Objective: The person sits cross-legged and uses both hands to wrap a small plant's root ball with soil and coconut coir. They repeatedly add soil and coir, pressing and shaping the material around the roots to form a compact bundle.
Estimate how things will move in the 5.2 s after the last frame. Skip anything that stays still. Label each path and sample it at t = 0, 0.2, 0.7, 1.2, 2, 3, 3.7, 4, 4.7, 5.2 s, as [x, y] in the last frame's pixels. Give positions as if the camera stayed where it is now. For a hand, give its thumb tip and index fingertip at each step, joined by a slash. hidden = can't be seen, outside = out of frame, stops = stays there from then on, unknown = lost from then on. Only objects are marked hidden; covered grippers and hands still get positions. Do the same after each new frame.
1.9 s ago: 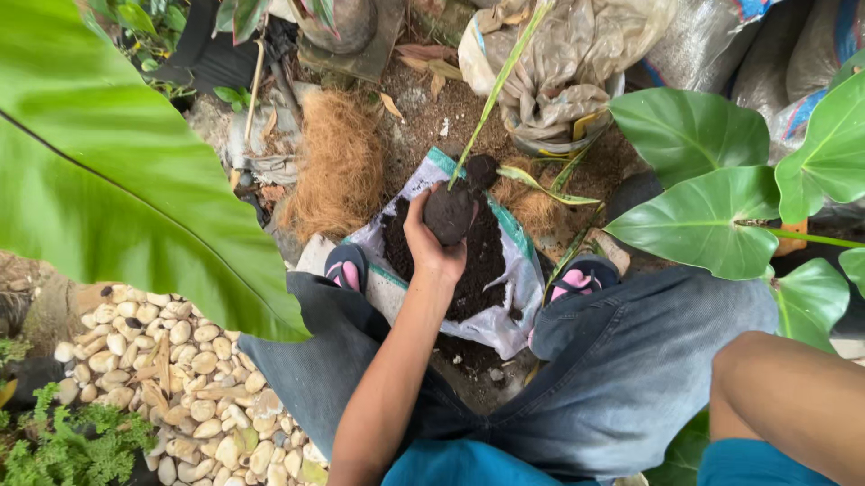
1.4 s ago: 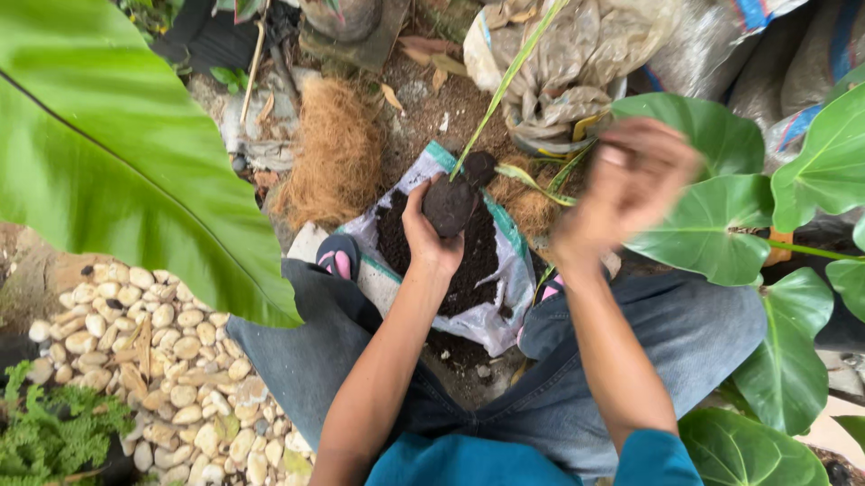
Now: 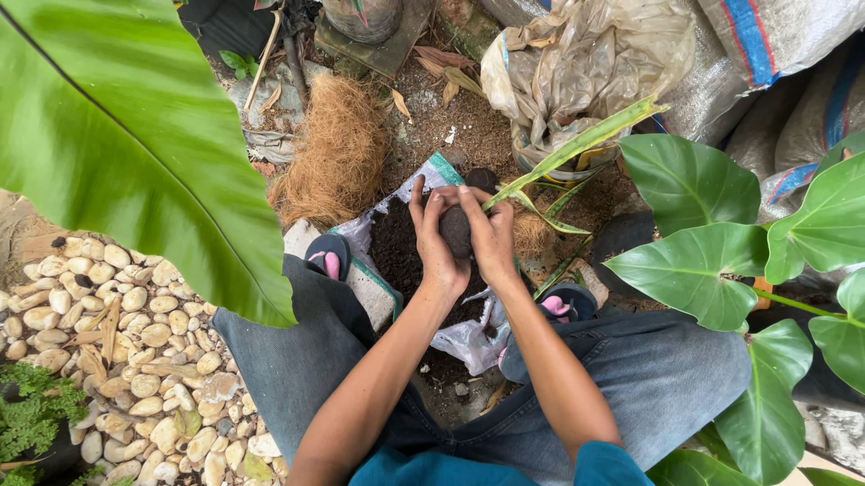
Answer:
soil ball with a long snake plant leaf: [457, 228] [457, 231] [457, 230] [451, 223] [451, 217] [452, 218] [448, 217] [454, 213] [477, 221] [464, 230]
left hand: [436, 201]/[422, 180] [437, 200]/[437, 175] [441, 202]/[459, 202] [426, 193]/[456, 184] [424, 196]/[439, 187] [426, 191]/[440, 188] [424, 194]/[436, 191] [432, 191]/[457, 186] [459, 199]/[475, 202] [443, 209]/[463, 207]
right hand: [463, 191]/[444, 193] [465, 191]/[447, 193] [473, 202]/[469, 188] [469, 186]/[458, 183] [478, 197]/[474, 173] [481, 196]/[450, 189] [469, 199]/[459, 192] [434, 215]/[452, 181] [474, 206]/[473, 204] [442, 228]/[445, 208]

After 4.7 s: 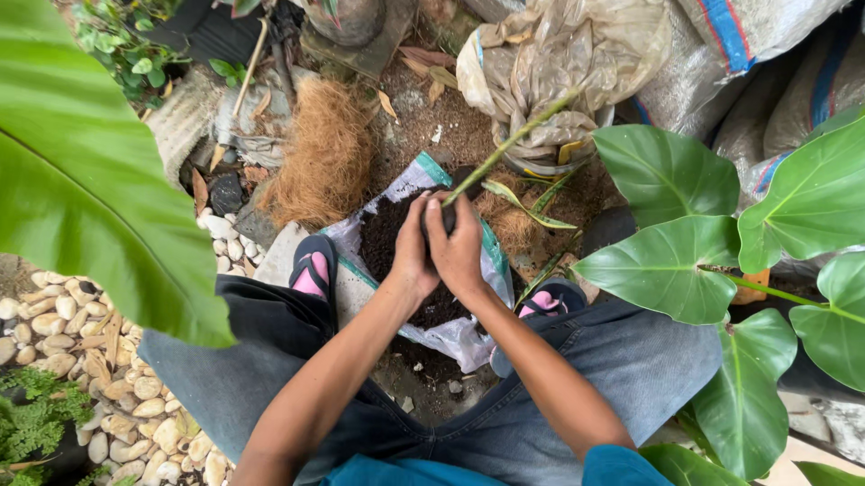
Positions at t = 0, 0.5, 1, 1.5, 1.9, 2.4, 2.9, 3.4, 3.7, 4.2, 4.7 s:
soil ball with a long snake plant leaf: [442, 220] [431, 229] [433, 231] [436, 232] [440, 239] [448, 235] [446, 224] [443, 206] [442, 216] stops
left hand: [425, 198]/[441, 201] [413, 209]/[433, 206] [416, 209]/[428, 205] [419, 214]/[434, 210] [420, 218]/[436, 218] [430, 222]/[445, 222] [409, 197]/[433, 190] [433, 201]/[443, 181] [415, 195]/[437, 174] [420, 197]/[440, 175] [430, 205]/[439, 178]
right hand: [434, 205]/[436, 202] [403, 228]/[408, 207] [407, 223]/[410, 224] [414, 219]/[417, 219] [418, 226]/[421, 223] [431, 217]/[433, 222] [454, 188]/[448, 199] [449, 202]/[445, 198] [468, 199]/[454, 187] [467, 200]/[446, 190] [459, 204]/[440, 194]

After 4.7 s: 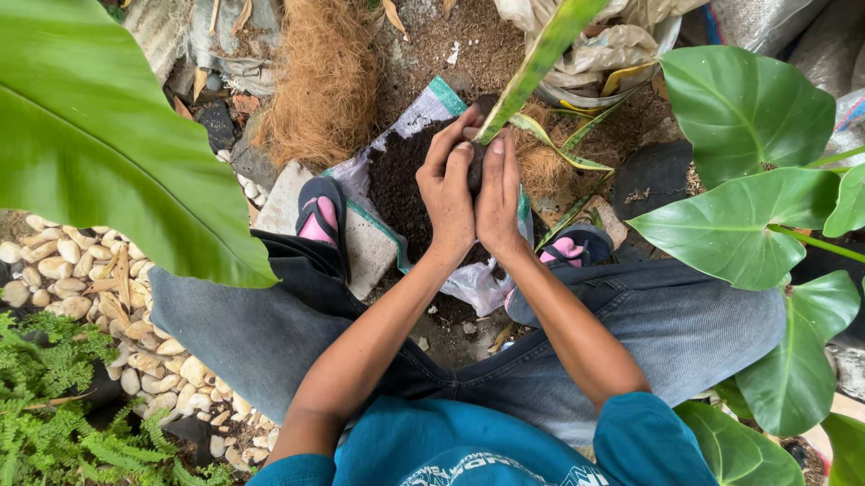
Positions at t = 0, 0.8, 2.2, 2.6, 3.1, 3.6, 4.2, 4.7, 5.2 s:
soil ball with a long snake plant leaf: [474, 161] [475, 165] [478, 163] [478, 155] [477, 149] [464, 138] stops
left hand: [460, 148]/[471, 114] [464, 157]/[469, 113] [465, 156]/[471, 113] [476, 147]/[473, 114] [469, 123]/[471, 96] [455, 117]/[465, 103] stops
right hand: [496, 147]/[470, 133] [509, 141]/[478, 132] [510, 141]/[481, 132] [508, 135]/[481, 126] [511, 126]/[481, 98] [464, 151]/[470, 98] [478, 145]/[469, 99] [467, 155]/[469, 100] [471, 149]/[471, 101]

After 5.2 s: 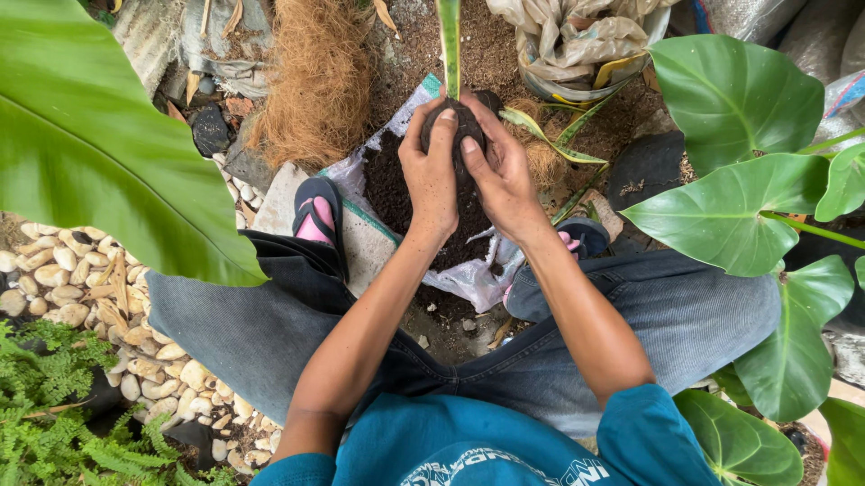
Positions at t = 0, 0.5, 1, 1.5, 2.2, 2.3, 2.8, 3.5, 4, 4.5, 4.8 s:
soil ball with a long snake plant leaf: [457, 134] [458, 136] [457, 138] [455, 143] [443, 115] [449, 117] [452, 120] [456, 121] stops
left hand: [446, 114]/[452, 101] [443, 114]/[456, 107] [444, 119]/[454, 113] [429, 111]/[454, 102] [421, 76]/[458, 86] [428, 82]/[463, 90] [430, 89]/[462, 93] [436, 92]/[469, 97] stops
right hand: [463, 142]/[462, 95] [463, 158]/[460, 98] [454, 164]/[459, 98] [531, 102]/[523, 53] [474, 165]/[482, 131] [472, 158]/[478, 131] [491, 134]/[496, 126] [481, 137]/[488, 93] [500, 116]/[502, 81] [490, 147]/[488, 121] [493, 146]/[497, 129]

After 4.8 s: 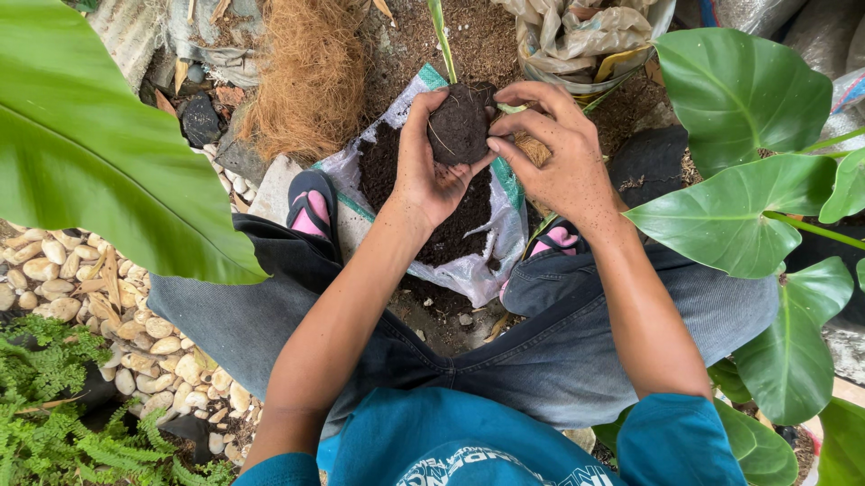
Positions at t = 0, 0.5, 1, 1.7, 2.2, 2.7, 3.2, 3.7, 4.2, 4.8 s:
left hand: [436, 94]/[465, 95] [438, 99]/[470, 101] [428, 96]/[459, 101] [426, 96]/[464, 102] [435, 94]/[476, 102] [444, 99]/[463, 98] [448, 108]/[464, 103] [450, 102]/[471, 97] [435, 90]/[453, 92] [419, 81]/[463, 94]
right hand: [494, 147]/[498, 129] [480, 142]/[482, 130] [475, 152]/[473, 114] [467, 161]/[471, 124] [462, 167]/[453, 135] [464, 166]/[462, 121] [477, 163]/[470, 94] [482, 152]/[487, 92] [470, 149]/[477, 143] [483, 144]/[500, 137]

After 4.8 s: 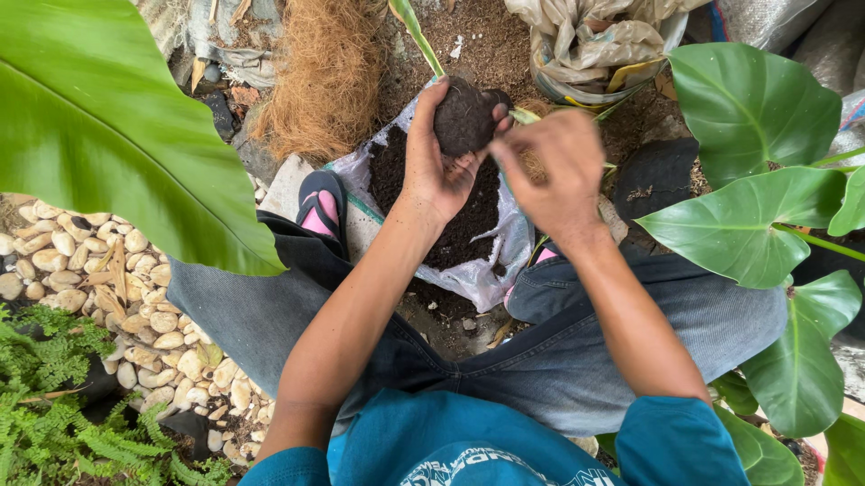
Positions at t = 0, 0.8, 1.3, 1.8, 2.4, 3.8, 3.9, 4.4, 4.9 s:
soil ball with a long snake plant leaf: [462, 119] [458, 116] [479, 125] [483, 131] [486, 135] [505, 144] stops
left hand: [438, 81]/[480, 94] [429, 84]/[475, 95] [475, 104]/[483, 91] [479, 111]/[490, 94] [498, 137]/[501, 88] [532, 173]/[516, 108] [532, 174]/[518, 111] [531, 176]/[523, 113] [531, 173]/[527, 111]
right hand: [500, 143]/[517, 136] [490, 159]/[494, 155] [504, 128]/[512, 85] [503, 136]/[503, 90] [518, 131]/[512, 97] [564, 103]/[535, 97] [551, 105]/[533, 100] [553, 117]/[542, 102] [535, 118]/[534, 98]

